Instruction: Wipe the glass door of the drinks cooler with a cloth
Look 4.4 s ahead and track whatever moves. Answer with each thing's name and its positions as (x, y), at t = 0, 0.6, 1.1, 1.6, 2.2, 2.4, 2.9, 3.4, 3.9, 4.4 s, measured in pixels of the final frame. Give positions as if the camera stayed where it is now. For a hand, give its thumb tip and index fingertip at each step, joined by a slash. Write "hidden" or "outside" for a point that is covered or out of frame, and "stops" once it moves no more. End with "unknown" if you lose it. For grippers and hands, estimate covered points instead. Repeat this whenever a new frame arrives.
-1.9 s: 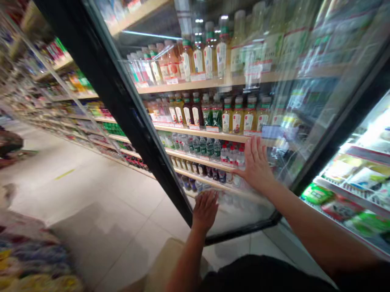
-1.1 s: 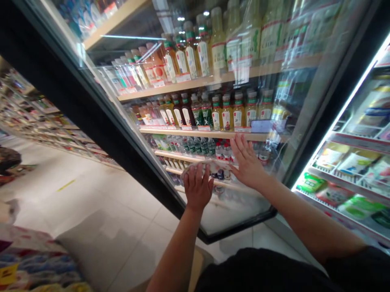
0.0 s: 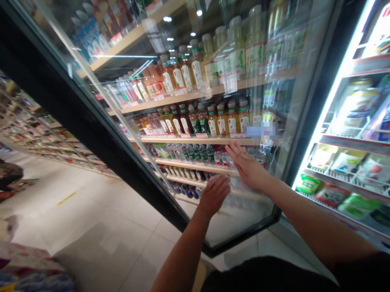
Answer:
white cloth: (218, 180) (211, 190) (213, 195) (196, 132) (220, 140) (232, 147) (219, 141) (252, 132) (252, 148) (252, 175)
black-framed glass cooler door: (207, 122) (205, 121) (205, 121) (208, 122) (215, 127) (214, 126) (208, 122) (209, 125) stops
left hand: (226, 191)/(231, 187) (210, 193)/(214, 192) (217, 202)/(213, 197) (217, 190)/(219, 183) (197, 187)/(190, 176) (199, 186)/(191, 178) (199, 195)/(191, 183) (201, 196)/(193, 184) (200, 194)/(192, 184) (200, 192)/(192, 183)
right hand: (238, 163)/(226, 147) (227, 179)/(221, 162) (216, 197)/(208, 180) (201, 136)/(193, 125) (222, 146)/(210, 141) (232, 154)/(222, 148) (217, 155)/(212, 142) (250, 145)/(243, 135) (255, 154)/(245, 149) (253, 177)/(243, 177)

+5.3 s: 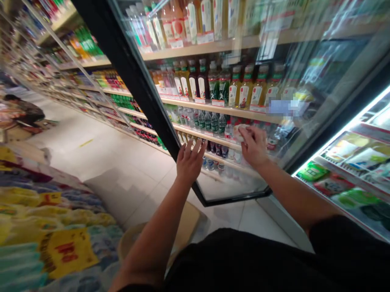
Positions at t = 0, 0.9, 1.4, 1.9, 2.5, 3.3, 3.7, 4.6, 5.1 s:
white cloth: (243, 133) (220, 135) (229, 114) (240, 136) (264, 113) (260, 129) (258, 129) (261, 128) (255, 131)
black-framed glass cooler door: (232, 97) (228, 99) (231, 94) (234, 94) (252, 87) (249, 89) (247, 90) (253, 89) (241, 91)
left hand: (202, 158)/(207, 145) (196, 165)/(204, 148) (195, 167)/(204, 150) (199, 161)/(208, 144) (205, 162)/(212, 141) (225, 147)/(219, 125) (221, 145)/(218, 125) (218, 135)/(212, 113) (217, 139)/(211, 123)
right hand: (246, 141)/(240, 128) (223, 143)/(214, 132) (232, 126)/(227, 110) (241, 142)/(233, 136) (263, 122)/(258, 113) (257, 136)/(253, 129) (257, 136)/(251, 130) (260, 134)/(254, 128) (251, 135)/(248, 128)

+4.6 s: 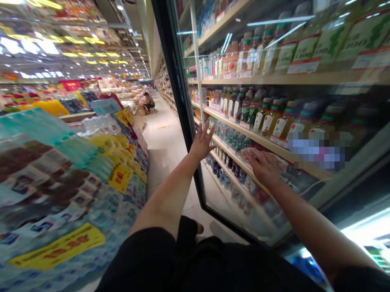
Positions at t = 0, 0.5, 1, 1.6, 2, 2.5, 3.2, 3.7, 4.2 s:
white cloth: (253, 155) (246, 155) (207, 154) (223, 176) (225, 185) (208, 168) (198, 185) (204, 194) (211, 190)
black-framed glass cooler door: (256, 118) (242, 116) (237, 107) (247, 134) (237, 149) (232, 153) (213, 162) (223, 152) (226, 146)
left hand: (216, 146)/(214, 127) (212, 148)/(208, 133) (200, 171)/(198, 162) (209, 177)/(206, 167) (208, 182)/(206, 174) (202, 186)/(200, 176) (187, 203)/(188, 190) (193, 202)/(194, 191) (206, 191)/(203, 187)
right hand: (252, 161)/(245, 152) (243, 158)/(238, 150) (207, 156)/(205, 153) (223, 179)/(221, 175) (225, 188)/(222, 184) (209, 173)/(207, 167) (197, 188)/(193, 184) (199, 195)/(198, 191) (214, 193)/(211, 187)

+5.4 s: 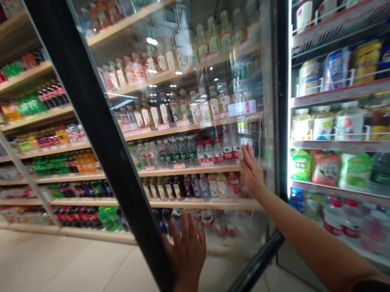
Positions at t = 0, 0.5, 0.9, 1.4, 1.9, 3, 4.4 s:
white cloth: (243, 153) (259, 138) (243, 148) (215, 166) (180, 226) (232, 188) (256, 160)
black-framed glass cooler door: (189, 109) (190, 111) (191, 111) (201, 111) (202, 113) (191, 113) (186, 110)
left hand: (196, 224)/(191, 213) (198, 224)/(192, 212) (198, 224)/(191, 213) (194, 237)/(182, 230) (190, 270)/(171, 250) (200, 230)/(198, 217) (201, 231)/(199, 219)
right hand: (247, 161)/(248, 148) (255, 146)/(258, 136) unknown

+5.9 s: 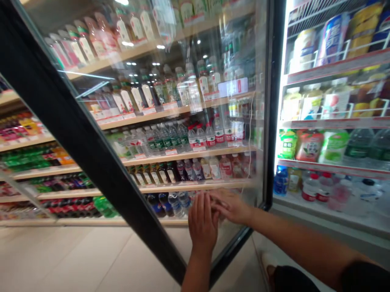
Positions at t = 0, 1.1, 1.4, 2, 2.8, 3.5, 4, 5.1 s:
white cloth: (214, 201) (220, 209) (223, 214) (201, 246) (230, 182) (241, 193) (243, 179) hidden
black-framed glass cooler door: (177, 96) (183, 98) (184, 99) (192, 106) (185, 101) (179, 97) (171, 94) (176, 95)
left hand: (214, 211)/(210, 198) (224, 215)/(230, 204) (223, 221)/(222, 207) (196, 275)/(196, 271) (202, 221)/(202, 211) (200, 211)/(200, 202) (197, 192)/(194, 180) (197, 192)/(194, 179)
right hand: (218, 200)/(211, 185) (240, 201)/(236, 190) (226, 216)/(219, 209) (198, 259)/(188, 258) (232, 194)/(228, 180) (237, 189)/(235, 185) (238, 180)/(242, 169) unknown

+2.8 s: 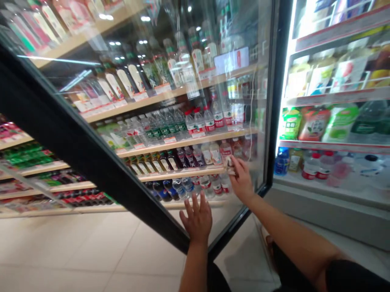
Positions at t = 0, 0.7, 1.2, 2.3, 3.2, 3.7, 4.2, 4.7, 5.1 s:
white cloth: (231, 165) (242, 175) (243, 162) hidden hidden (238, 136) (193, 143) (173, 178) (179, 166)
black-framed glass cooler door: (177, 81) (169, 77) (161, 74) (166, 75) (171, 77) (177, 75) (179, 71) stops
left hand: (205, 204)/(203, 194) (202, 195)/(201, 187) (197, 178)/(193, 166) (197, 177)/(193, 165) (198, 177)/(193, 165) (199, 179)/(194, 167) (196, 188)/(185, 179) (187, 218)/(170, 204) (190, 222)/(170, 206)
right hand: (232, 178)/(229, 164) (238, 172)/(235, 168) (238, 163)/(242, 152) unknown

